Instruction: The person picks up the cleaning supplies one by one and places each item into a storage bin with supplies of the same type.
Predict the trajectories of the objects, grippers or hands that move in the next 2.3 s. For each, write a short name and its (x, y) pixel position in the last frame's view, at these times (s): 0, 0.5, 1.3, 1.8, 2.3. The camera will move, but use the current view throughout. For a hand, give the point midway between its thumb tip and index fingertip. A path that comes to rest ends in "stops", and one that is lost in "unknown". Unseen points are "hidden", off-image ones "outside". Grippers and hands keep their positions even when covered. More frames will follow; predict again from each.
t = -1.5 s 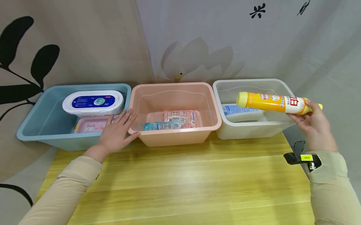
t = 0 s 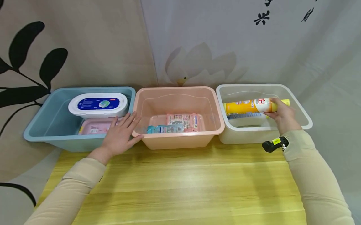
yellow and orange detergent bottle: (256, 106) (252, 104) (246, 105) stops
right hand: (267, 99) (262, 97) (273, 101) (274, 96) unknown

